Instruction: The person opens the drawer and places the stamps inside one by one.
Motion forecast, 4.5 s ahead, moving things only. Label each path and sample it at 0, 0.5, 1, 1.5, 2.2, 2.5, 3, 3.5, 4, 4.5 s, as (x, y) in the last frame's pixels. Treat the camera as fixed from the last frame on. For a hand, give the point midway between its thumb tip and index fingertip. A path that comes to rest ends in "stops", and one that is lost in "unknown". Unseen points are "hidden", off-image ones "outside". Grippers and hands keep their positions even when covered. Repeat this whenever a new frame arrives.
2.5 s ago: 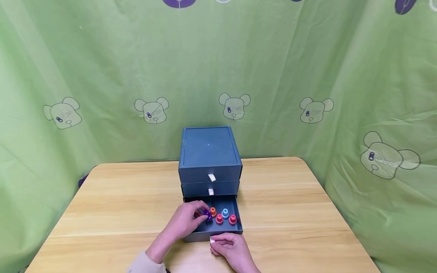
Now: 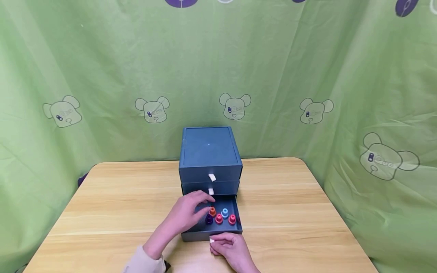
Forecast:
left hand: (224, 204) (212, 174) (200, 156) stops
right hand: (222, 239) (221, 239) (221, 239) (221, 239) (221, 239) (221, 239) (221, 238) (221, 237) (221, 235) (221, 230)

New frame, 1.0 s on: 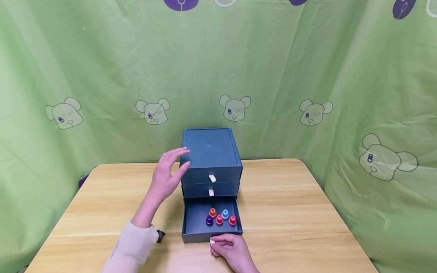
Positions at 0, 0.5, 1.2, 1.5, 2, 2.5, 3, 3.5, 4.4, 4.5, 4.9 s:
dark blue drawer with white pull tab: (212, 222) (212, 222) (211, 222) (211, 222) (211, 222) (211, 221) (212, 219) (211, 216) (211, 210) stops
right hand: (221, 240) (222, 240) (222, 240) (222, 240) (222, 239) (222, 239) (222, 236) (221, 231) (221, 219) (221, 217) (220, 213)

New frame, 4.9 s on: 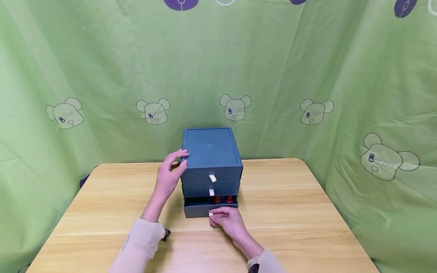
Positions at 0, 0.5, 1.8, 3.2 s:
right hand: (221, 213) (220, 208) (220, 204) (221, 204)

